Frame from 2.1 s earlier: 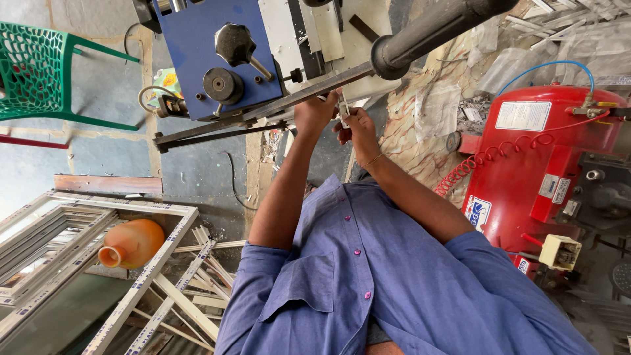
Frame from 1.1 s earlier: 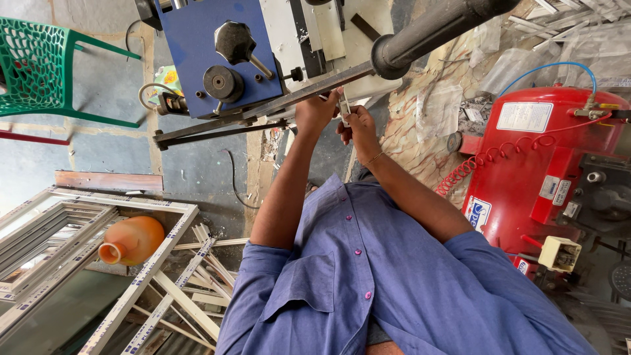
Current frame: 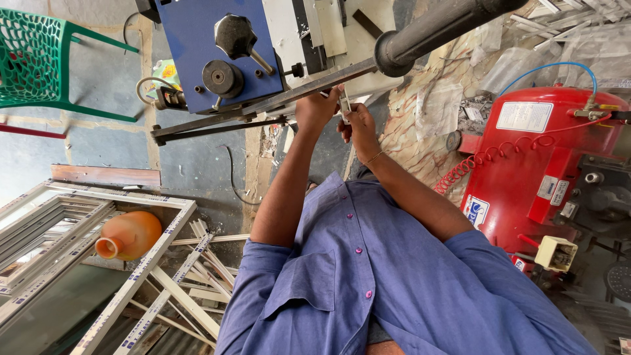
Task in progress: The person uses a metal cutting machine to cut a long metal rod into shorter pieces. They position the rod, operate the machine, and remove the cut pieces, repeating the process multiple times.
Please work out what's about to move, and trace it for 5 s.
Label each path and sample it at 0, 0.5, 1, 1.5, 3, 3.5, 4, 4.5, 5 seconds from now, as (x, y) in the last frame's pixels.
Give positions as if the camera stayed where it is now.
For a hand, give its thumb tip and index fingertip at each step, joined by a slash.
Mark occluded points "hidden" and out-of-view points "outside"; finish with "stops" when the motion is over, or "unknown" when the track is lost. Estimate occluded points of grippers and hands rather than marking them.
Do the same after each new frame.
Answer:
long thin metal rod: (345, 98) (345, 97) (345, 99) (332, 101) (336, 86) stops
left hand: (342, 86)/(332, 105) (342, 85)/(334, 103) (341, 91)/(330, 97) (332, 105)/(325, 108) (339, 87)/(343, 99) (337, 88)/(341, 97) (336, 89)/(339, 103) (336, 94)/(341, 106) (337, 95)/(341, 104)
right hand: (347, 109)/(343, 111) (348, 108)/(343, 111) (347, 108)/(342, 110) (336, 122)/(332, 120) (344, 103)/(338, 107) (341, 103)/(334, 104) (338, 105)/(333, 108) (338, 108)/(334, 111) (340, 110)/(334, 112)

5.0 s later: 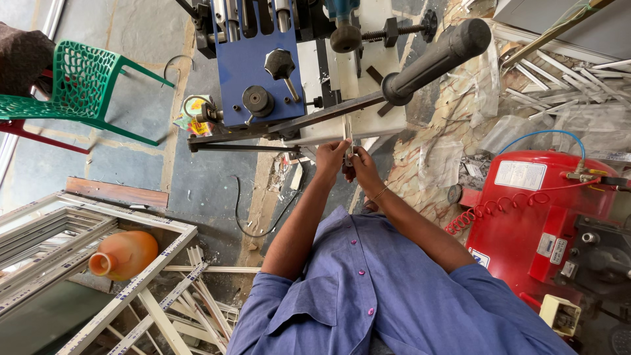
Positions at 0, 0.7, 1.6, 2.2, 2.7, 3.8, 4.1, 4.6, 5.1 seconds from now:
long thin metal rod: (348, 130) (350, 144) (349, 142) (344, 146) (350, 149) (353, 150) (353, 148) (355, 146) (359, 149)
short white rectangular piece: (349, 154) (350, 170) (352, 170) (352, 162) (359, 159) (364, 163) (362, 164) (362, 161) (367, 166)
left hand: (349, 138)/(352, 146) (350, 158)/(351, 165) (350, 152)/(341, 142) (346, 157)/(341, 158) (352, 159)/(351, 159) (355, 158)/(355, 158) (355, 159)/(354, 159) (353, 154)/(356, 156) (358, 157)/(360, 159)
right hand: (350, 151)/(344, 152) (353, 171)/(348, 172) (353, 173)/(350, 174) (354, 178)/(352, 176) (358, 179)/(359, 173) (360, 182)/(363, 176) (357, 183)/(363, 176) (359, 180)/(364, 176) (361, 183)/(368, 179)

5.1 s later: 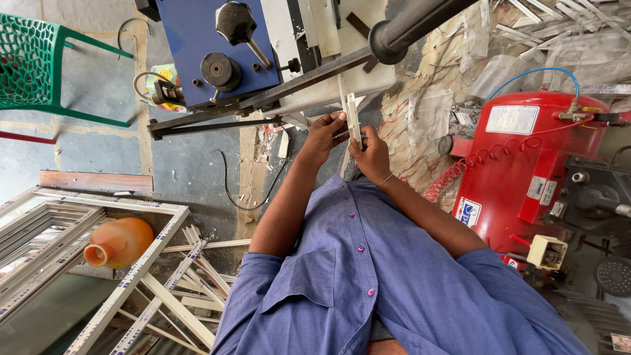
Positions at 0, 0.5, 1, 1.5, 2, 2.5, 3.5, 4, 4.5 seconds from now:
long thin metal rod: (344, 104) (343, 105) (342, 109) (341, 105) (334, 99) (332, 99) stops
left hand: (344, 112)/(346, 115) (345, 114)/(353, 111) (345, 116)/(352, 113) (342, 117)/(351, 115) (330, 100)/(355, 106) (328, 100)/(354, 109) (332, 97)/(347, 99) (332, 98)/(346, 91) (331, 97)/(342, 94)

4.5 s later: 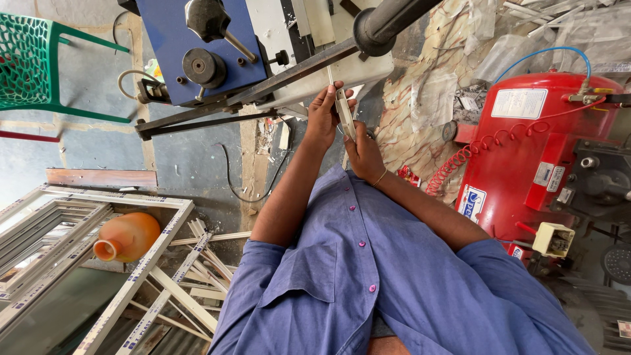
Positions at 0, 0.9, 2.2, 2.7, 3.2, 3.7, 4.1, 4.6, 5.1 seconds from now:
long thin metal rod: (331, 83) (326, 101) (347, 130) (363, 160) (366, 201) (296, 158) (266, 185) (264, 195) (264, 204)
left hand: (332, 84)/(343, 81) (324, 90)/(335, 86) (359, 189)/(358, 184) (348, 182)/(349, 171) (315, 169)/(318, 165) (208, 195)/(209, 193) (200, 216)/(174, 227) (280, 191)/(273, 193) (284, 191)/(280, 198)
right hand: (347, 136)/(351, 124) (352, 143)/(353, 132) (336, 120)/(345, 104) (372, 208)/(377, 207) (413, 232)/(419, 229) (328, 148)/(339, 141) (295, 175)/(306, 169) (279, 189)/(290, 185) (298, 187)/(309, 183)

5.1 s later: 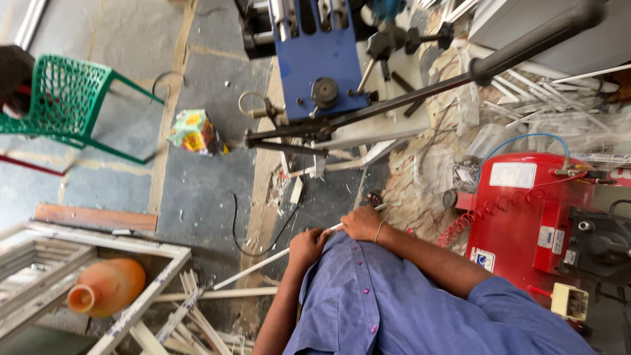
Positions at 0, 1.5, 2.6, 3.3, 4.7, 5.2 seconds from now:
long thin metal rod: (304, 244) (303, 234) (354, 207) (365, 205) (362, 212) (362, 213)
left hand: (328, 230)/(321, 237) (334, 223)/(323, 227) (352, 211)/(340, 219) (368, 205)/(357, 215) unknown
right hand: (338, 228)/(348, 225) (345, 218)/(355, 214) (395, 193)/(398, 180) (373, 206)/(381, 202) (370, 221)/(386, 228) (373, 223)/(387, 229)

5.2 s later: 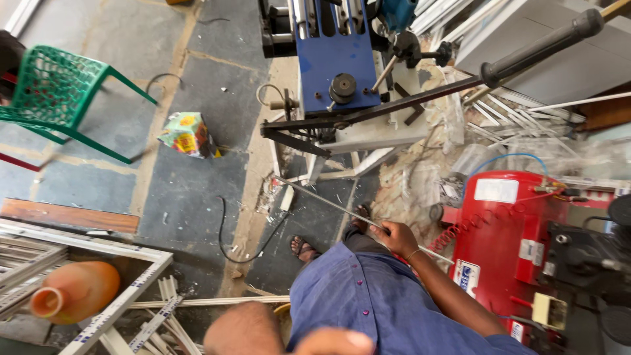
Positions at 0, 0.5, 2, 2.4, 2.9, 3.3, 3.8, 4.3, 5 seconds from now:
long thin metal rod: (360, 217) (382, 213) (380, 198) (361, 212) (386, 207) (387, 199) (376, 191) (384, 195) (369, 202)
right hand: (371, 227)/(384, 234) (393, 219)/(409, 226) (407, 210)/(409, 219) (390, 228)/(395, 237) (418, 225)/(417, 234) (427, 213)/(424, 214) (433, 205)/(433, 205) (432, 214)/(431, 216) (422, 222)/(423, 222)

